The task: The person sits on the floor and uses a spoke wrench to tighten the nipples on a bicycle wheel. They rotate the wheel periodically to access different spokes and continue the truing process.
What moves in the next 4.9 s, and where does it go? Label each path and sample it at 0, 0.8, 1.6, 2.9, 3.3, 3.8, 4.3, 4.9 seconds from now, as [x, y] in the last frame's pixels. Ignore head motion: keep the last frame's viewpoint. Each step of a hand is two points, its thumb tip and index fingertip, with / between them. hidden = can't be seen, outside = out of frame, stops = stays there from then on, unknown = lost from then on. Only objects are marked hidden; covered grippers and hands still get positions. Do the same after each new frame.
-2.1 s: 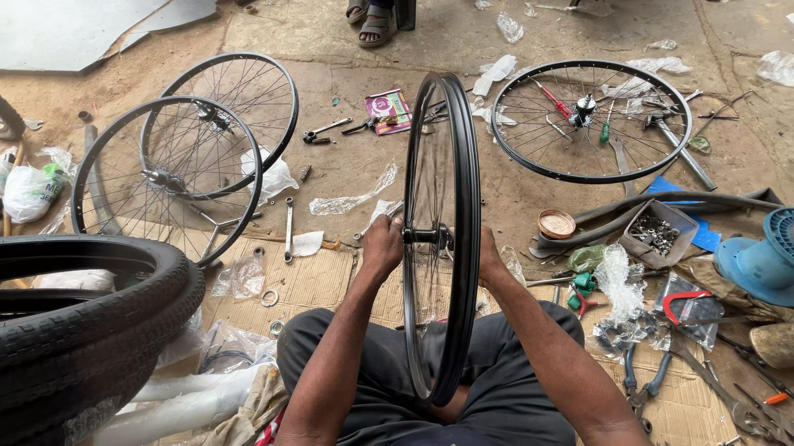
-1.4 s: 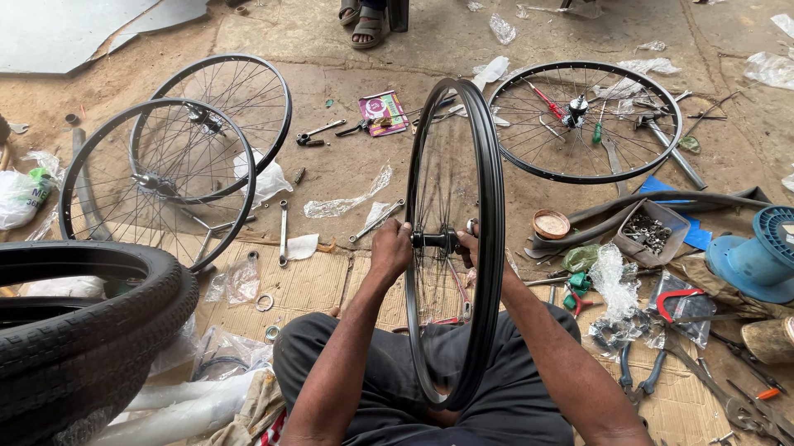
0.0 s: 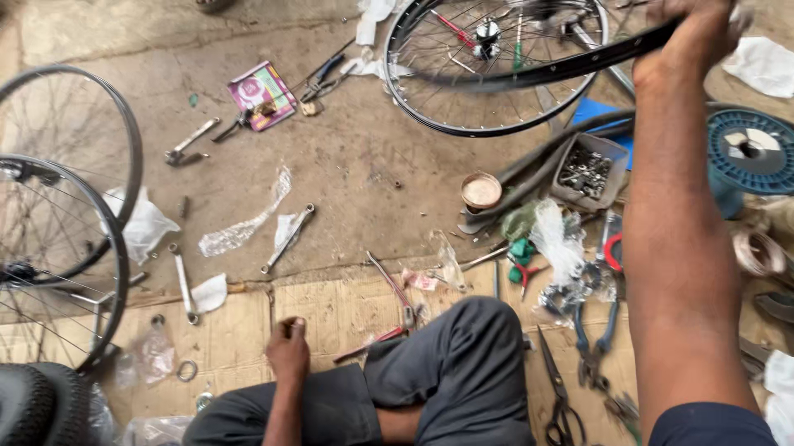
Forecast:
black spoked bicycle wheel: [543, 19] [696, 278] stops
black spoked bicycle wheel with silver hub: [22, 270] [22, 270] [157, 131] [194, 219] [217, 324] [408, 350] [527, 312] [510, 318]
round silver spoke wrench: hidden hidden hidden hidden hidden hidden [640, 353] [583, 335]
left hand: [298, 319]/[296, 319] [317, 311]/[309, 307] [273, 203]/[246, 188] [204, 187]/[167, 188] [209, 334]/[164, 295] outside [337, 367]/[313, 335] [360, 394]/[343, 368]
right hand: [662, 5]/[667, 6] [525, 210]/[520, 212] [633, 356]/[636, 364] [606, 365]/[609, 376] [563, 326]/[553, 324] [538, 316]/[512, 318] [598, 346]/[583, 344] [579, 344]/[575, 329]

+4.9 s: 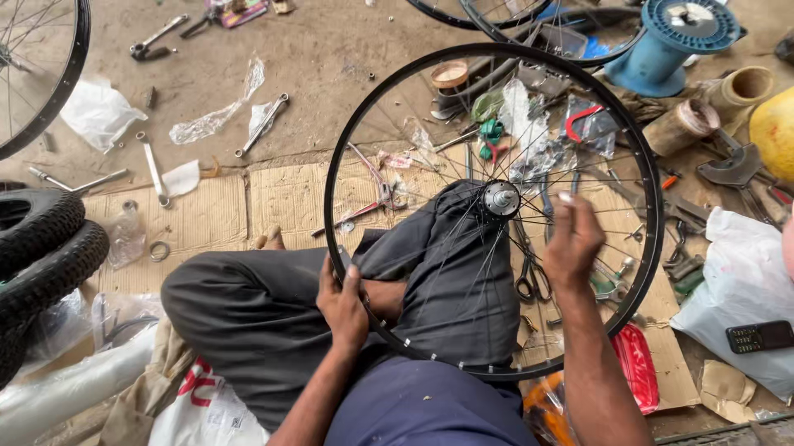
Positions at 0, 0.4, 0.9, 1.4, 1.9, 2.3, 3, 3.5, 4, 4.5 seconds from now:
black spoked bicycle wheel with silver hub: [498, 202] [479, 184] [495, 199] [494, 204] [485, 207] [493, 210] stops
round silver spoke wrench: [566, 198] [513, 236] [488, 279] [497, 277] [407, 305] [394, 325] [388, 331] [386, 332] [389, 339] [396, 342]
left hand: [354, 268]/[336, 248] [338, 259]/[328, 244] [366, 286]/[344, 265] [326, 209]/[296, 180] [334, 263]/[317, 246] [334, 263]/[320, 248] [344, 252]/[331, 236] [342, 255]/[327, 238] stops
right hand: [563, 202]/[558, 198] [516, 241]/[519, 229] [483, 284]/[485, 276] [493, 282]/[497, 269] [414, 319]/[411, 306] [408, 334]/[393, 324] [397, 332]/[386, 320] [393, 338]/[380, 323] [398, 333]/[389, 325] [404, 338]/[393, 325]

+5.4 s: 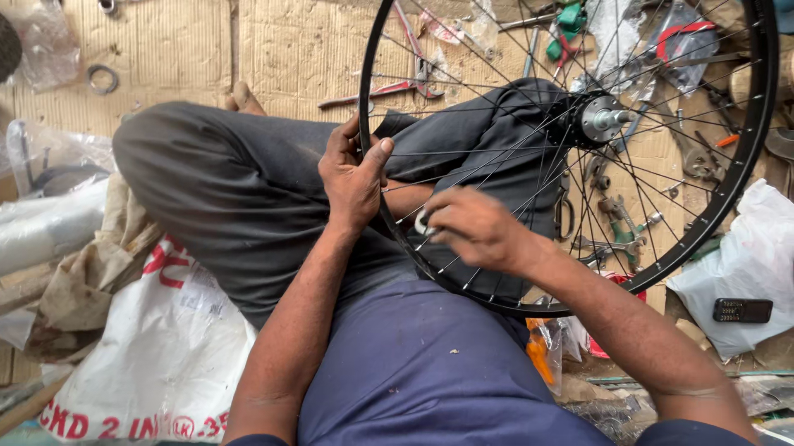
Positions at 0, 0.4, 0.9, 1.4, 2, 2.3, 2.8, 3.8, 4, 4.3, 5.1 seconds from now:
round silver spoke wrench: [426, 222] [418, 239] [426, 237] [430, 241] [431, 239] [428, 241] [437, 203] [418, 229] stops
left hand: [387, 143]/[368, 113] [387, 142]/[363, 105] [388, 140]/[362, 99] [393, 140]/[364, 95] [397, 140]/[371, 94] [400, 141]/[372, 95] [397, 142]/[371, 98] [390, 139]/[361, 92] stops
right hand: [437, 239]/[434, 227] [431, 246]/[419, 236] [436, 249]/[434, 238] [442, 242]/[431, 233] [446, 252]/[437, 242] [444, 238]/[434, 229] [441, 225]/[438, 212] [429, 233]/[417, 214] [433, 241]/[428, 223] [433, 241]/[426, 225] [430, 230]/[423, 221]

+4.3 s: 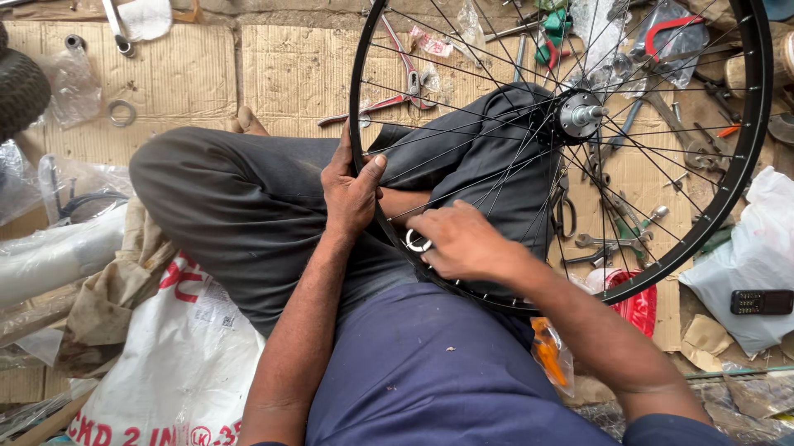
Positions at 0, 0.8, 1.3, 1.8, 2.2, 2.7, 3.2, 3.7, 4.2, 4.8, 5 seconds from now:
round silver spoke wrench: [418, 239] [415, 240] [414, 240] [429, 221] [427, 254] [431, 255] [446, 249] [436, 253] [435, 251] [424, 229] [418, 244]
left hand: [384, 159]/[352, 116] [384, 159]/[354, 116] [383, 159]/[353, 117] [382, 157]/[353, 117] [380, 151]/[352, 108] [386, 148]/[356, 106] [384, 133]/[362, 85] [386, 117]/[363, 69] [377, 115]/[358, 67] [390, 162]/[354, 121] [383, 148]/[351, 106]
right hand: [428, 250]/[420, 235] [425, 240]/[418, 232] [424, 239]/[411, 227] [442, 238]/[437, 227] [440, 254]/[427, 247] [444, 250]/[434, 243] [465, 253]/[453, 245] [444, 267]/[438, 253] [451, 264]/[438, 252] [435, 238]/[426, 226] [429, 251]/[421, 241]

